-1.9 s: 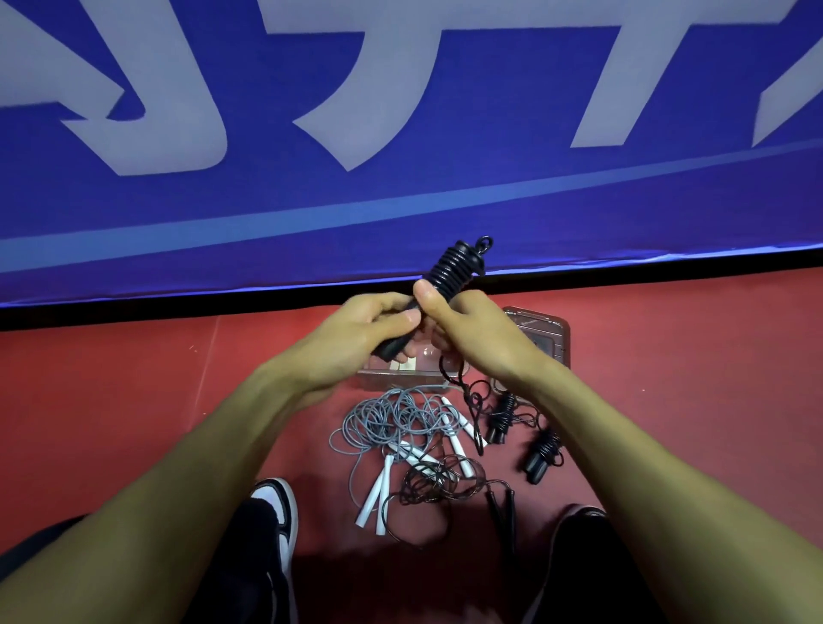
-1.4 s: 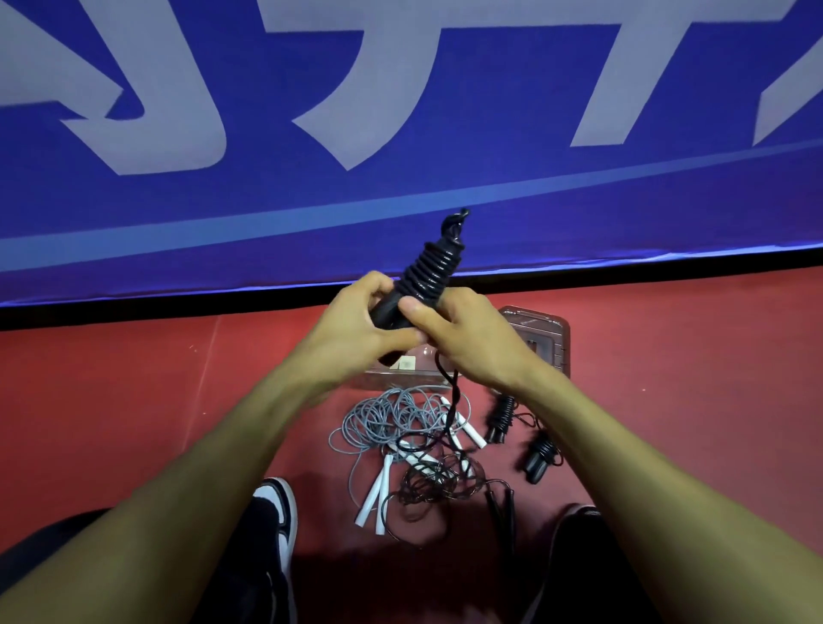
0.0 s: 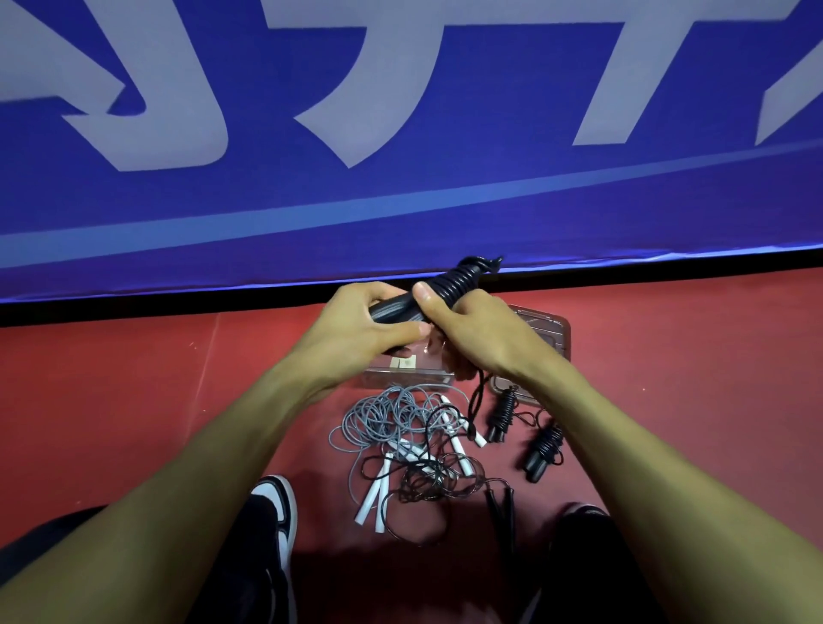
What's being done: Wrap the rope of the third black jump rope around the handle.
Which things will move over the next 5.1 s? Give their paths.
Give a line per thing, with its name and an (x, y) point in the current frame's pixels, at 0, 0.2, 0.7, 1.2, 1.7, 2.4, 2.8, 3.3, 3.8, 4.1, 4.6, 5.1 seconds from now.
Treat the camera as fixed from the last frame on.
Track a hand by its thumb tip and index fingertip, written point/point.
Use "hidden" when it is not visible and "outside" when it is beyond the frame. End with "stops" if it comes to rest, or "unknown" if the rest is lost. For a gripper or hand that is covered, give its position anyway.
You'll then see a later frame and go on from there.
black jump rope with thick handles: (440, 288) (437, 287) (440, 279) (430, 273) (431, 266) (425, 270) (417, 277) (437, 272) (425, 272) (417, 267) (425, 264) (432, 270)
left hand: (429, 332)/(422, 315) (427, 340)/(399, 302) (408, 322)/(403, 311) (425, 327)/(402, 293) (412, 317)/(403, 314) (415, 307)/(395, 278) (421, 329)/(420, 322) (429, 333)/(434, 309) (431, 332)/(408, 290) (417, 327)/(413, 299) (417, 318)/(420, 296) (432, 335)/(427, 307)
right hand: (415, 281)/(435, 350) (412, 289)/(438, 356) (400, 288)/(434, 349) (417, 282)/(441, 348) (416, 282)/(438, 348) (414, 285)/(426, 346) (413, 292)/(425, 352) (402, 284)/(430, 345) (400, 287)/(401, 329) (397, 289)/(439, 348) (402, 284)/(434, 347) (410, 290)/(445, 351)

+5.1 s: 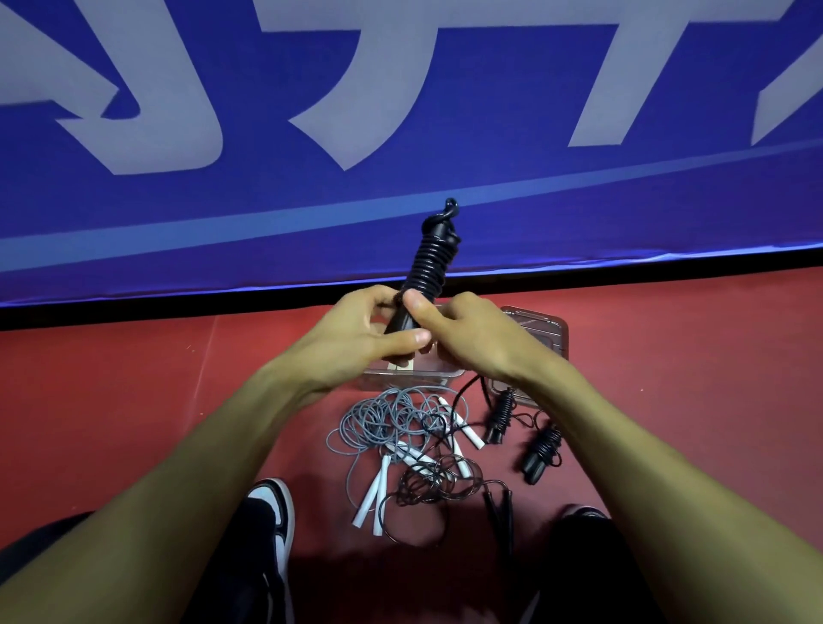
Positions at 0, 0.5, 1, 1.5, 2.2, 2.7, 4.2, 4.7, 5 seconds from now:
black jump rope with thick handles: (426, 273) (411, 276) (408, 258) (425, 277) (408, 276) (425, 274) (427, 273) (408, 272) (414, 274)
left hand: (427, 338)/(422, 310) (416, 349)/(416, 323) (413, 316)/(404, 288) (423, 353)/(418, 321) (427, 340)/(390, 304) (422, 338)/(417, 301) (427, 346)/(425, 285) unknown
right hand: (404, 293)/(439, 354) (396, 299)/(431, 351) (401, 287)/(420, 347) (398, 307)/(422, 348) (400, 303)/(431, 354) (398, 305)/(430, 350) (399, 297)/(429, 352) (382, 304)/(430, 364) (396, 305)/(425, 360)

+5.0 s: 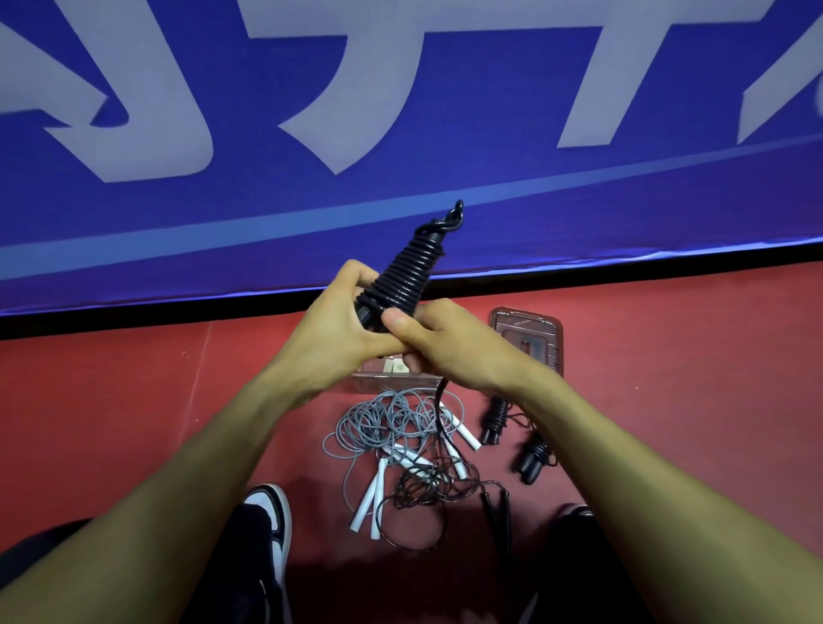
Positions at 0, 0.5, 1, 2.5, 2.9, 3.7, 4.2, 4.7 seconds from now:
black jump rope with thick handles: (403, 277) (396, 270) (410, 291) (398, 302) (393, 315) (383, 310) (408, 324) (398, 315)
right hand: (385, 308)/(414, 362) (382, 302)/(412, 354) (407, 287)/(423, 350) (403, 304)/(429, 345) (418, 330)/(425, 336) (415, 333)/(405, 340) (429, 334)/(417, 340) (429, 342)/(422, 339)

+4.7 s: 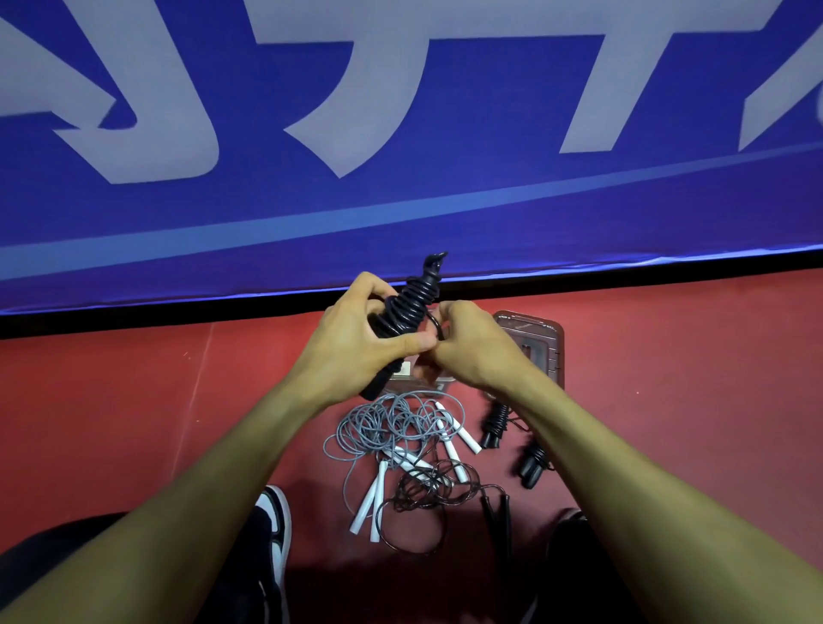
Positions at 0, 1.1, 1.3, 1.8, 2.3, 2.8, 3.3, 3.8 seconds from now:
black jump rope with thick handles: (401, 318) (382, 304) (397, 312) (416, 303) (514, 352) (564, 435) (561, 480) (563, 485)
left hand: (437, 337)/(400, 306) (418, 326)/(387, 293) (406, 304)/(418, 303) (448, 311)/(426, 297) (504, 352)/(512, 347) (563, 458)/(570, 434) (549, 487)/(556, 469) (556, 492)/(555, 477)
right hand: (431, 345)/(425, 342) (413, 331)/(407, 316) (413, 335)/(413, 317) (436, 348)/(415, 329) (510, 363)/(524, 373) (562, 443)/(582, 449) (564, 484)/(573, 491) (565, 508)/(581, 504)

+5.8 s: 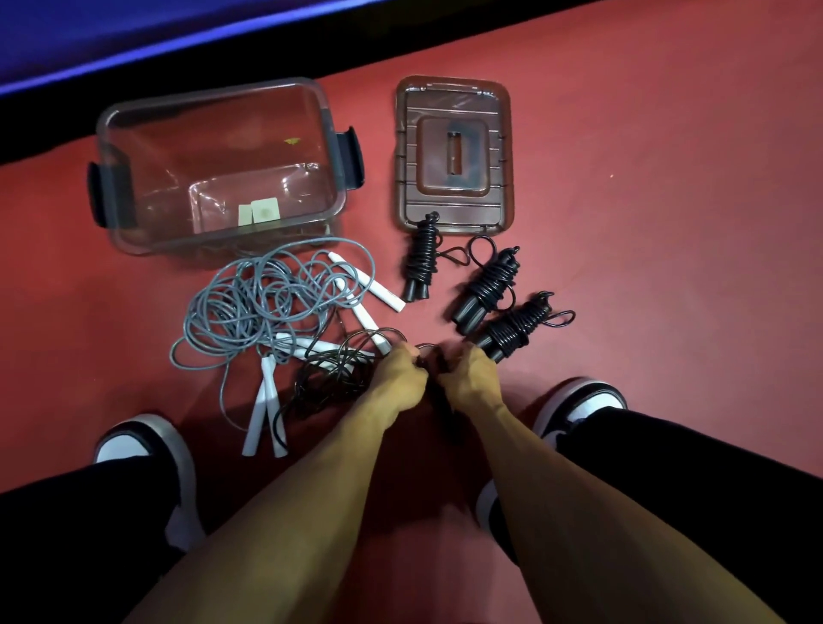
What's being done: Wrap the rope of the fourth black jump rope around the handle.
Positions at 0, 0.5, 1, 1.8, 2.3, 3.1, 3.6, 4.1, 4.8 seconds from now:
black jump rope with slim handles: (437, 386) (434, 397) (410, 385) hidden hidden hidden hidden hidden hidden
left hand: (420, 372)/(419, 361) (423, 378)/(425, 360) (414, 335)/(424, 342) unknown

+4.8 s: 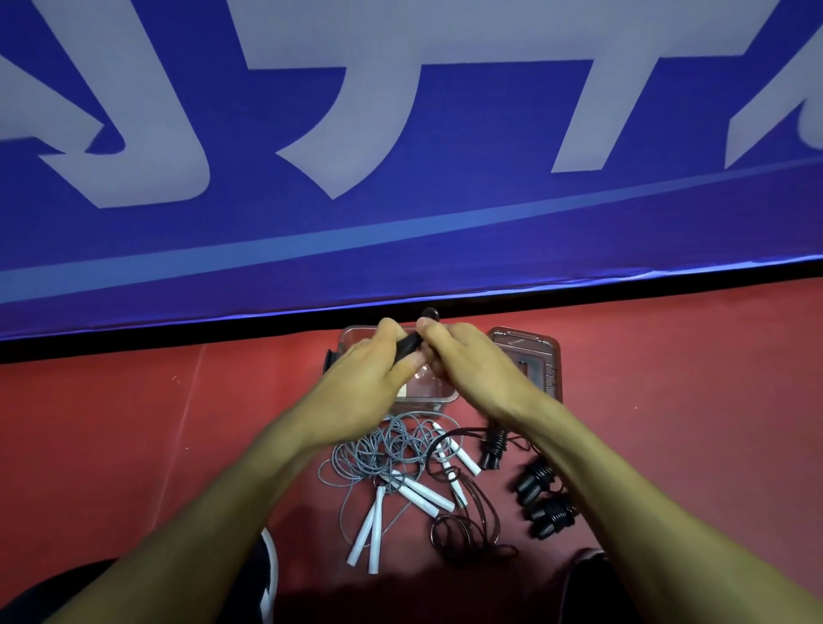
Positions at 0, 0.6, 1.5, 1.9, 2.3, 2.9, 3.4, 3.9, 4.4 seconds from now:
left hand: (426, 350)/(405, 362) (415, 351)/(407, 341) (425, 350)/(404, 350) (407, 348)/(408, 345) (436, 355)/(426, 347) (418, 351)/(398, 350) (444, 371)/(412, 368) (423, 351)/(409, 355) (422, 356)/(424, 349)
right hand: (417, 317)/(434, 363) (410, 318)/(438, 378) (425, 295)/(412, 360) (408, 312)/(427, 368) (412, 316)/(419, 357) (400, 316)/(424, 370) (422, 316)/(442, 348) (424, 304)/(447, 368) (419, 308)/(437, 367)

